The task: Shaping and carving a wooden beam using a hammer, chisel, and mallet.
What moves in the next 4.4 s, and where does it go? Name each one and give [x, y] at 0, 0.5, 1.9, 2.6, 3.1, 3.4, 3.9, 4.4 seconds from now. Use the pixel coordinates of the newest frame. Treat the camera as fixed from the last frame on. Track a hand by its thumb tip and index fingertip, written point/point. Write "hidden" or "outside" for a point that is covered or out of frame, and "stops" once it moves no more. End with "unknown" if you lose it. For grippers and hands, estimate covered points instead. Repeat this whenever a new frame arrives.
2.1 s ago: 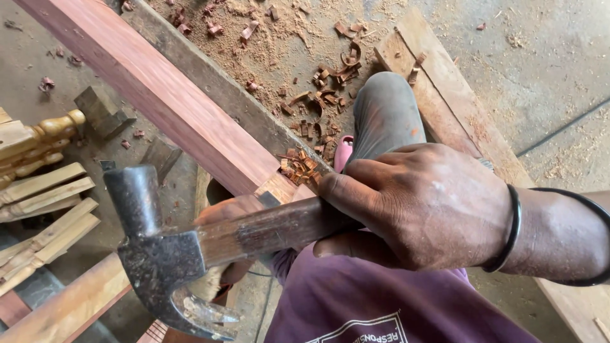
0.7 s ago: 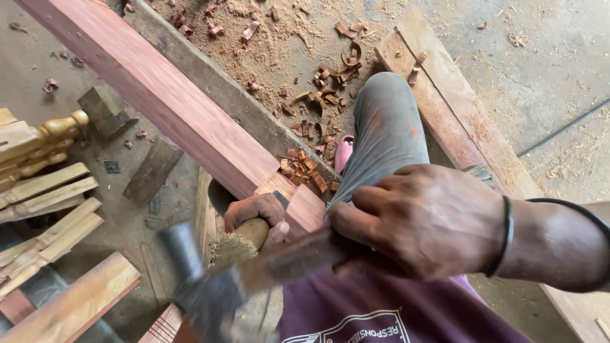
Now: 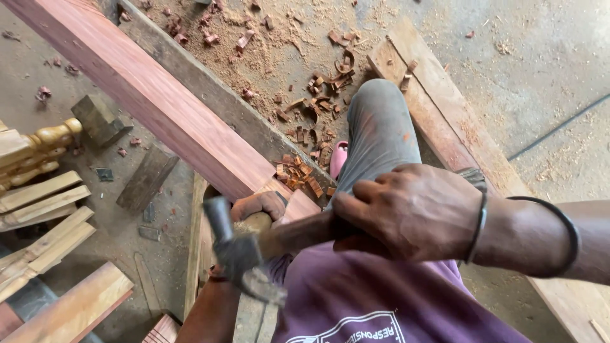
claw hammer: [291, 236] [298, 187] [309, 232] [414, 148] [421, 143] [415, 139] [405, 130] [334, 157]
wooden-handled chisel: [255, 225] [219, 281] [270, 219] [254, 311] [275, 278] [269, 274] [231, 271] [229, 241]
left hand: [278, 224]/[277, 218] [229, 256]/[241, 248] [278, 253]/[278, 244] [260, 315]/[270, 285] [297, 283]/[295, 240] [295, 279]/[283, 254] [285, 252]/[261, 246] [272, 223]/[259, 223]
right hand: [343, 251]/[349, 211] [365, 220]/[375, 176] [361, 237]/[368, 209] [411, 173]/[429, 170] [413, 161]/[425, 169] [406, 158]/[422, 165] [401, 149]/[418, 154] [393, 207]/[403, 162]

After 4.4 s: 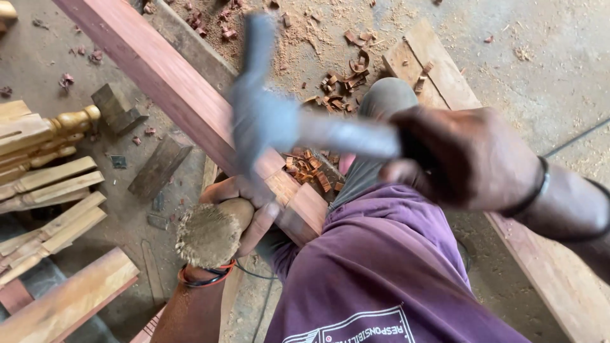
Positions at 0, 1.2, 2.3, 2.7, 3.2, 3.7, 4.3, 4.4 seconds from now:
claw hammer: [334, 135] [245, 261] [254, 285] [267, 261] [268, 245] [250, 284] [272, 235] [261, 244]
wooden-handled chisel: [229, 219] [222, 226] [230, 233] [231, 229] [231, 225] [228, 229] [237, 217] [236, 217]
left hand: [272, 204]/[259, 202] [266, 209]/[251, 218] [272, 214]/[259, 222] [273, 212]/[261, 217] [271, 212]/[257, 216] [269, 215]/[255, 219] [263, 221]/[259, 214] [263, 221]/[261, 213]
right hand: [390, 183]/[402, 142] [333, 264]/[321, 208] [341, 265]/[320, 221] [341, 266]/[332, 208] [338, 241]/[334, 199] [329, 271]/[325, 213] [333, 236]/[335, 202] [335, 234]/[332, 196]

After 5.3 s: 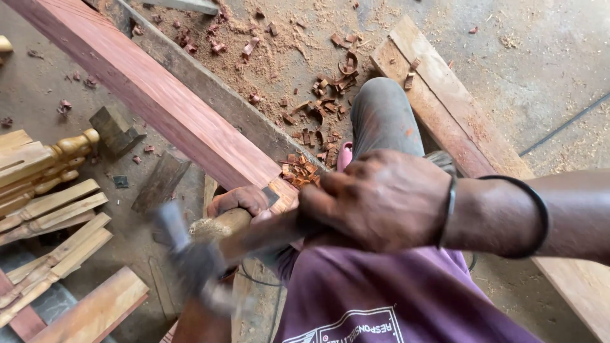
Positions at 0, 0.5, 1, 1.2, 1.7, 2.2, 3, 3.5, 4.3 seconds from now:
claw hammer: [262, 238] [239, 239] [268, 232] [263, 251] [272, 239] [273, 242] [271, 237] [272, 229] [268, 233]
wooden-handled chisel: [234, 221] [220, 278] [237, 225] [235, 229] [243, 223] [243, 224] [243, 213] stops
left hand: [258, 216]/[255, 212] [256, 251]/[261, 235] [256, 234]/[258, 222] [267, 223]/[260, 217] [270, 227]/[267, 214] [277, 214]/[265, 214] [274, 208]/[265, 207] [269, 214]/[265, 210] [272, 212]/[264, 206]
right hand: [313, 240]/[319, 203] [316, 250]/[322, 198] [328, 239]/[324, 198] [331, 241]/[327, 204] [323, 242]/[321, 202] [332, 249]/[332, 202] [329, 233]/[326, 199] stops

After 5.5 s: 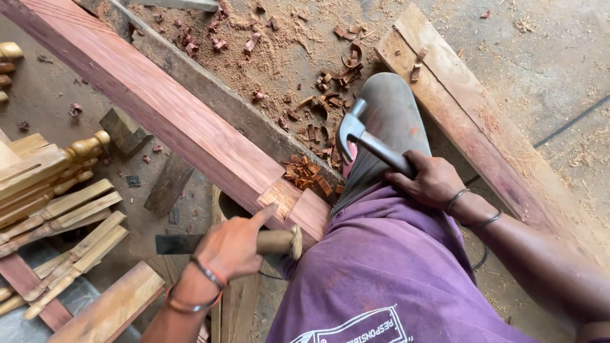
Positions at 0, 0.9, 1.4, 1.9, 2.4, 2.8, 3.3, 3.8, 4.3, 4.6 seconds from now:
claw hammer: [376, 148] [379, 141] [383, 141] [396, 139] [448, 135] [447, 138] [455, 127] [460, 114] stops
wooden-handled chisel: [234, 243] [231, 263] [254, 262] [251, 262] [238, 261] [220, 243] [148, 295] [181, 330] [185, 268] [414, 119]
long reddish wooden beam: [172, 112] [172, 112] [172, 112] [172, 112] [172, 112] [172, 112] [172, 112] [166, 194] [92, 206] [170, 138]
left hand: [250, 255]/[273, 205] [248, 272]/[250, 252] [273, 276]/[281, 224] [286, 251]/[285, 230] [278, 245]/[282, 237] [257, 229]/[257, 215] [215, 255]/[213, 238] [239, 298]/[226, 284] [255, 237]/[242, 226] [292, 215]/[260, 176]
right hand: [391, 175]/[405, 162] [391, 172]/[407, 165] [391, 171]/[407, 166] [397, 173]/[414, 171] [438, 152]/[445, 159] [447, 165]/[455, 164] [406, 145]/[408, 138] [276, 229]/[280, 229] [278, 191]/[267, 196] [424, 100]/[414, 104]

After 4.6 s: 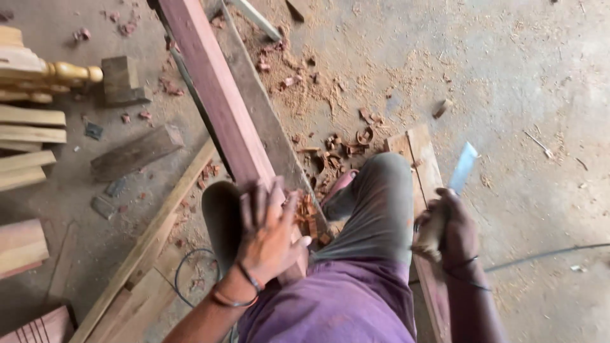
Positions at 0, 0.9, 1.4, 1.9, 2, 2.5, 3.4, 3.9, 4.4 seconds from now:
wooden-handled chisel: [446, 205] [412, 156] [418, 148] [419, 245] stops
long reddish wooden beam: [227, 119] [214, 127] [207, 148] [156, 151] [153, 150] [148, 160] [201, 228] [217, 224] [242, 249]
left hand: [309, 242]/[299, 193] [277, 217]/[239, 191] [262, 238]/[252, 221] [176, 272]/[174, 239] [176, 275]/[175, 238] [181, 289]/[162, 261] outside outside [190, 266]/[181, 245]
right hand: [444, 192]/[432, 191] [394, 182]/[419, 177] [388, 162]/[406, 153] [289, 259]/[267, 261] [282, 264]/[262, 265] [353, 91]/[376, 50] [223, 222]/[220, 204] [238, 215]/[233, 209] [252, 237]/[243, 233]

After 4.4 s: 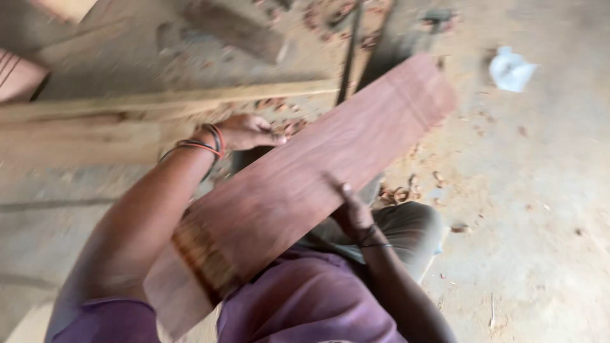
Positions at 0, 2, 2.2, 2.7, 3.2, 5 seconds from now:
wooden-handled chisel: [562, 318] [562, 318] [562, 318] [562, 318] [485, 287] [591, 259]
long reddish wooden beam: [310, 181] [448, 143] [438, 122] [404, 112] [420, 110] [446, 113]
left hand: [282, 148]/[276, 128] [492, 102]/[506, 107] [475, 90]/[499, 47] [389, 223]/[373, 171] [357, 216]/[351, 168] [376, 218]/[396, 211]

